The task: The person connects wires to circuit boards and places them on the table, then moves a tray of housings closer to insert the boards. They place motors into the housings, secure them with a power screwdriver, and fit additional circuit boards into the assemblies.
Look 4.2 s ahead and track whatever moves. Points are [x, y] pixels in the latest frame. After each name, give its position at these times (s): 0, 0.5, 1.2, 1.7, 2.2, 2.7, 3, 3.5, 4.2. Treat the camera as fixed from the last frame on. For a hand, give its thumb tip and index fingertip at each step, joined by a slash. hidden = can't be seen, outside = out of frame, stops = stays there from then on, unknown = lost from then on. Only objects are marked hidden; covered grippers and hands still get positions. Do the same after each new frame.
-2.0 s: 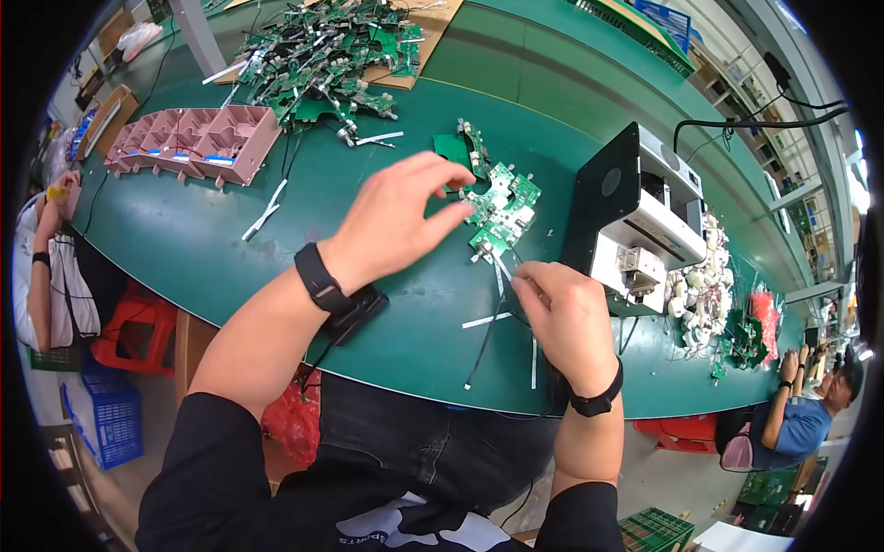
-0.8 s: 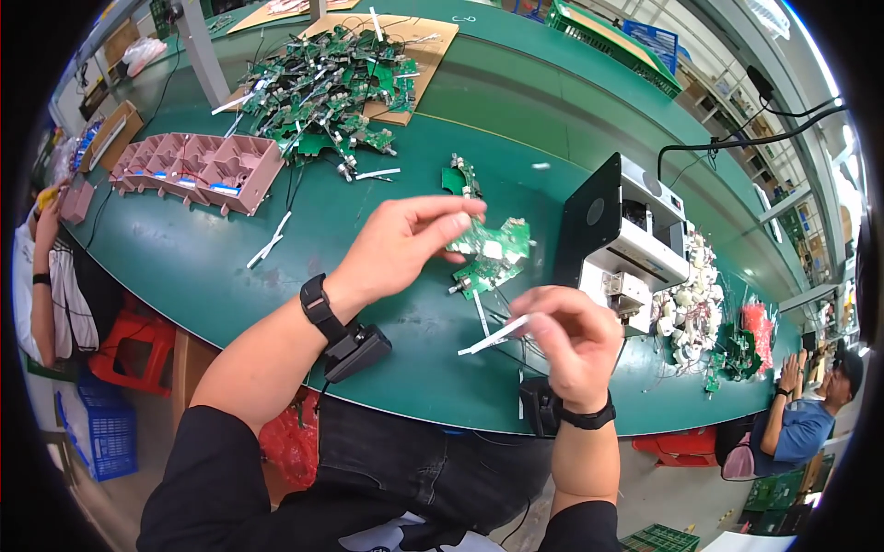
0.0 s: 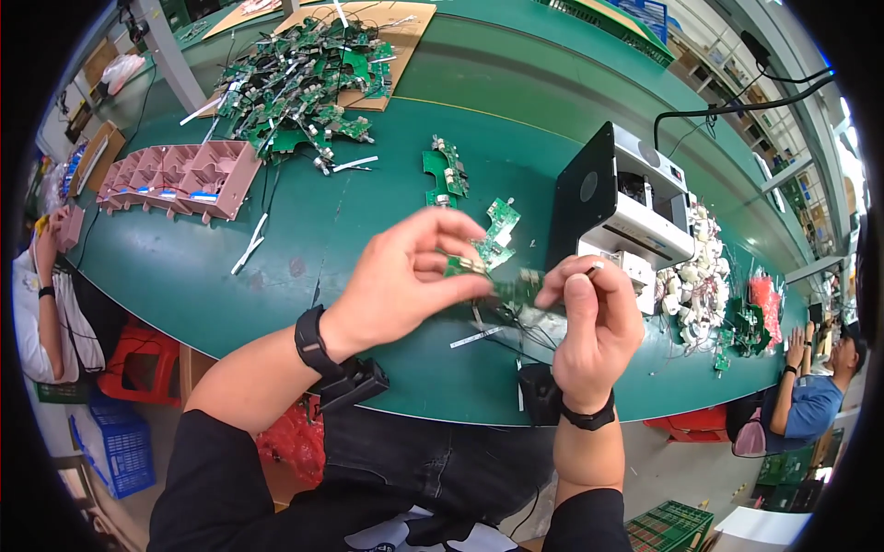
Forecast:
green circuit board: [486, 275] [446, 249] [466, 270] [468, 281] [470, 285] [450, 237] hidden hidden hidden
green circuit board: [450, 166] [450, 166] [450, 166] [450, 166] [450, 166] [450, 166] [450, 166] [455, 161] [457, 228]
black wire with white LED strip: [539, 310] [500, 285] [493, 284] [489, 289] [489, 289] hidden hidden hidden hidden
black wire with white LED strip: hidden hidden hidden hidden hidden hidden hidden [502, 301] [463, 305]
left hand: [476, 281]/[483, 260] [462, 256]/[472, 226] [464, 289]/[481, 261] [464, 293]/[485, 262] [466, 298]/[490, 262] [451, 250]/[463, 232] [309, 50]/[295, 34] [470, 163]/[437, 144] [452, 206]/[457, 179]
right hand: [555, 278]/[551, 270] [510, 282]/[499, 278] [501, 284]/[503, 280] [505, 285]/[504, 283] [497, 287]/[499, 282] [525, 280]/[530, 260] [586, 287]/[600, 262] [511, 293]/[512, 285] [507, 234]/[504, 213]

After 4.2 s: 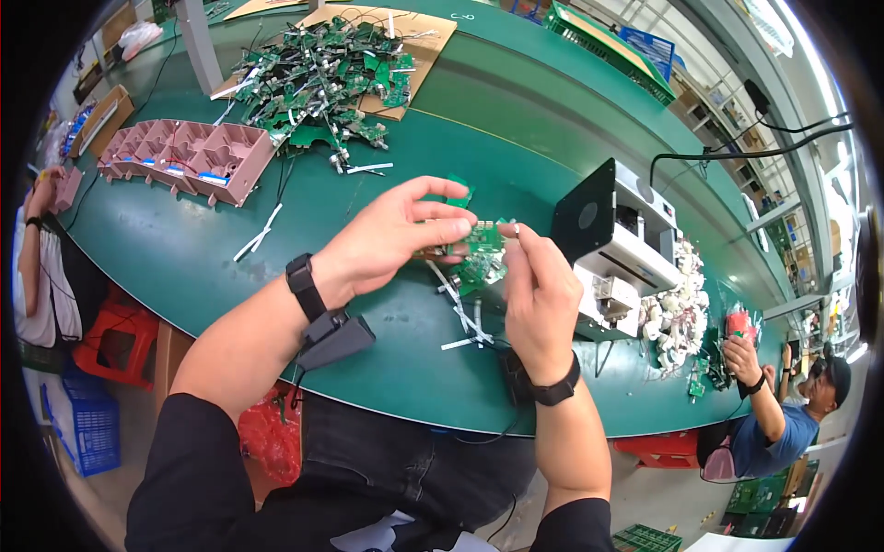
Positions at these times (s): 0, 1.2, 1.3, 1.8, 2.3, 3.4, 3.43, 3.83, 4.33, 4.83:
green circuit board: [470, 237] [474, 249] [474, 251] [489, 265] [406, 53] hidden hidden hidden hidden hidden
green circuit board: [501, 235] [501, 235] [501, 235] [501, 235] [501, 235] [490, 222] [489, 221] [450, 201] [460, 259] [475, 243]
black wire with white LED strip: [463, 310] [475, 369] [474, 372] [478, 372] [500, 190] hidden hidden hidden hidden hidden
black wire with white LED strip: hidden [426, 411] [426, 411] [426, 411] [426, 411] [497, 451] [510, 449] [520, 433] [526, 395] [499, 291]
left hand: [462, 217]/[467, 193] [474, 263]/[490, 236] [475, 263]/[496, 238] [470, 272]/[498, 253] [403, 75]/[384, 73] [488, 242]/[478, 211] [486, 242]/[477, 211] [448, 192]/[455, 187] [477, 258]/[478, 259] [483, 262]/[490, 249]
right hand: [510, 249]/[509, 229] [497, 267]/[494, 262] [495, 270]/[492, 266] [493, 279]/[495, 282] [556, 267]/[581, 219] [512, 358]/[526, 361] [510, 358]/[523, 363] [518, 342]/[523, 345] [517, 302]/[516, 306] [504, 271]/[502, 255]

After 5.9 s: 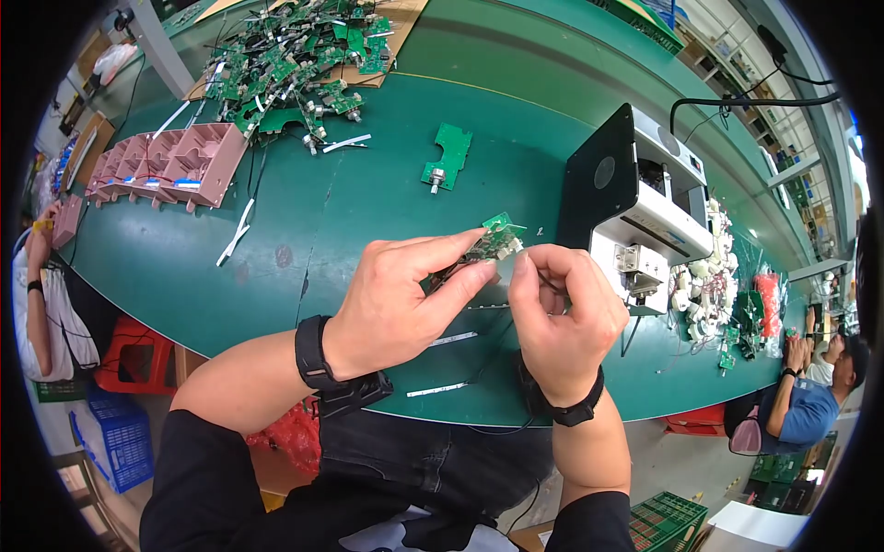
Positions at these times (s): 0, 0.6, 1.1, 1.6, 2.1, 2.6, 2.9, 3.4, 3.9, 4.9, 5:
green circuit board: [477, 253] [484, 272] [478, 244] [269, 3] hidden hidden hidden hidden hidden hidden hidden
green circuit board: [447, 156] [447, 156] [447, 156] [447, 156] [446, 161] [458, 194] [471, 223] [457, 188] [390, 189] [416, 234] [414, 230]
black wire with white LED strip: [532, 269] [517, 278] [514, 256] outside hidden hidden hidden hidden hidden hidden hidden
black wire with white LED strip: [490, 306] [490, 306] [490, 306] [490, 306] [490, 306] [528, 297] [534, 291] [557, 264] [577, 168] [469, 243] [465, 242]
left hand: [485, 273]/[492, 236] [498, 288]/[505, 243] [476, 254]/[486, 217] [274, 15]/[264, 18] [449, 189]/[442, 153] [433, 209]/[441, 179] [448, 250]/[462, 206] [423, 203]/[440, 173] [418, 186]/[433, 168] [448, 248]/[472, 227] [448, 247]/[474, 224]
right hand: [524, 255]/[532, 260] [524, 268]/[527, 269] [514, 238]/[518, 236] [582, 368]/[598, 353] [520, 311]/[525, 301] [597, 332]/[604, 318] [592, 337]/[599, 333] [578, 359]/[576, 348] [541, 309]/[538, 286] [487, 247]/[487, 236] [488, 247]/[485, 237]

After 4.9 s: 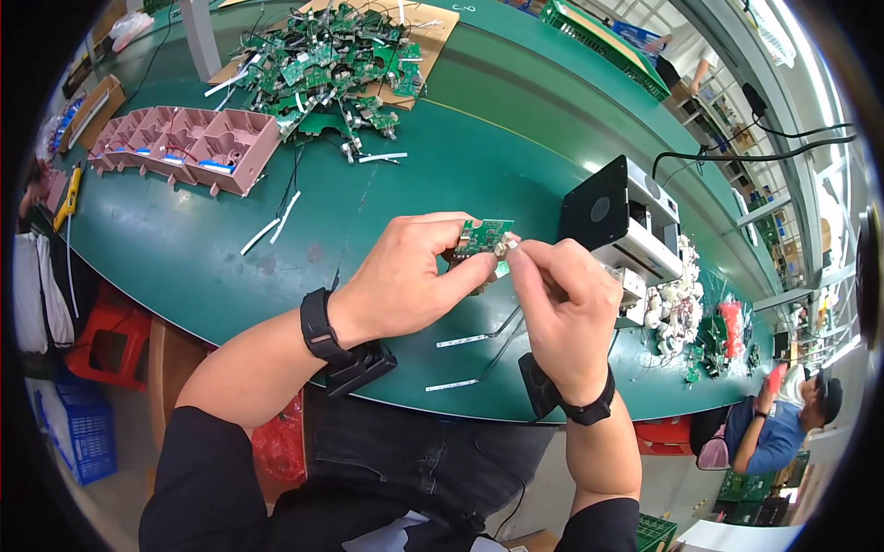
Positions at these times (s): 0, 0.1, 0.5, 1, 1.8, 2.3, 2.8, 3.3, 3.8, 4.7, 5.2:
green circuit board: [483, 241] [482, 239] [483, 241] [480, 240] [483, 260] [483, 270] [351, 24] hidden hidden hidden hidden
green circuit board: [505, 262] [505, 262] [505, 262] [505, 262] [505, 262] [505, 262] [505, 262] [500, 258] [507, 213] [502, 196] [476, 203]
black wire with white LED strip: [517, 254] [511, 253] [517, 256] [528, 377] [516, 375] [513, 385] outside hidden hidden hidden hidden
black wire with white LED strip: [463, 341] [463, 341] [463, 341] [463, 341] [463, 341] [463, 341] [463, 341] [463, 341] [461, 339] [498, 336] [540, 237]
left hand: [484, 259]/[503, 244] [485, 259]/[504, 242] [489, 259]/[507, 241] [496, 267]/[497, 259] [493, 269]/[510, 246] [486, 284]/[502, 260] [365, 11]/[341, 14] [468, 255]/[456, 227] [468, 211]/[485, 214] [473, 205]/[477, 191] [490, 220]/[495, 229]
right hand: [518, 260]/[520, 252] [517, 261]/[516, 252] [523, 257]/[524, 253] [522, 267]/[519, 267] [516, 268]/[516, 272] [509, 276]/[514, 274] [590, 348]/[608, 324] [512, 342]/[516, 329] [510, 318]/[523, 312] [529, 241]/[533, 244] [531, 249]/[525, 241]

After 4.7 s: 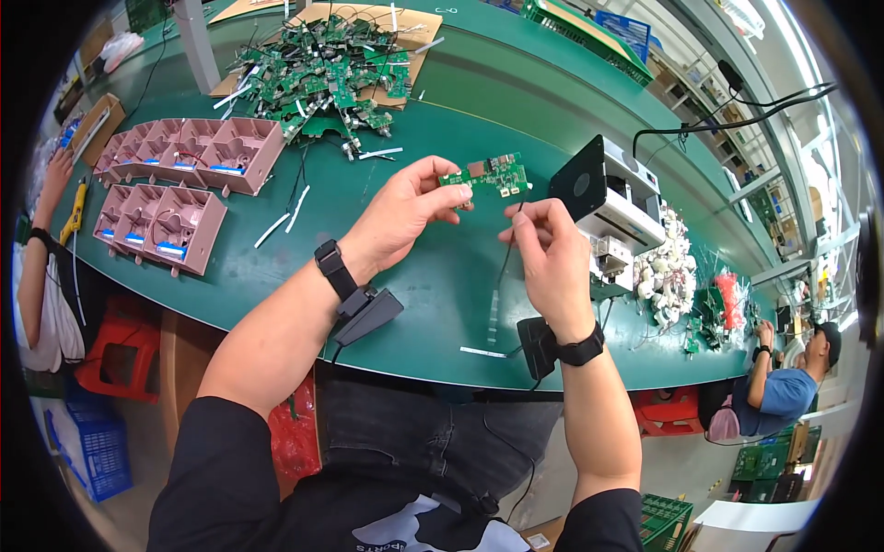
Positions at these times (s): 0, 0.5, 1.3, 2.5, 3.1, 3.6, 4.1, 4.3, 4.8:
green circuit board: [488, 175] [465, 180] [495, 208] [508, 219] hidden hidden hidden hidden hidden
black wire with white LED strip: [496, 304] [525, 210] [523, 219] [526, 230] hidden hidden hidden hidden hidden
black wire with white LED strip: [482, 352] [482, 352] [482, 352] [482, 352] [497, 351] [479, 382] [777, 158] hidden hidden
left hand: [464, 188]/[468, 176] [480, 199]/[486, 209] [497, 228]/[509, 213] [497, 239]/[505, 225] [425, 235]/[423, 201] [410, 340]/[410, 305] [362, 301]/[353, 269] [367, 293]/[356, 267] [362, 291]/[353, 274]
right hand: [518, 217]/[522, 220] [520, 224]/[514, 218] [527, 223]/[524, 222] [531, 240]/[537, 222] [504, 372]/[516, 346] [495, 400]/[497, 389] [693, 175]/[707, 153] unknown

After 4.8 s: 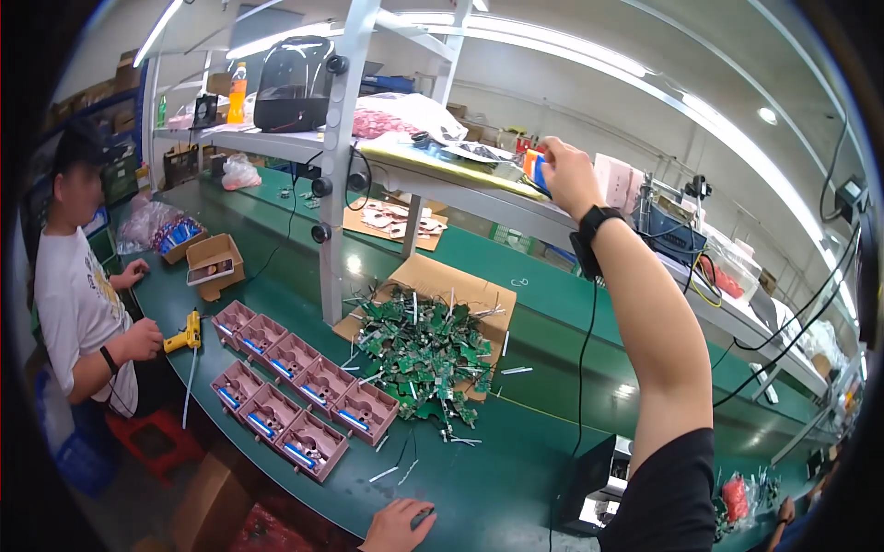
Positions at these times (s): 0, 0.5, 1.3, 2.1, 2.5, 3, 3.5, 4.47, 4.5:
row of three pink housings: [274, 418] [274, 418] [273, 410] [434, 531] [497, 549] [492, 549] [497, 543] [513, 544] [513, 544]
left hand: [433, 517]/[429, 506] [394, 510]/[392, 497] [265, 418]/[245, 388] outside/[418, 517] outside/[480, 543] [401, 535]/[389, 507] [406, 525]/[401, 511] outside/[485, 551] outside
right hand: [541, 159]/[540, 146] [602, 514]/[590, 502] outside/[420, 551] outside/[522, 546] outside outside outside outside outside

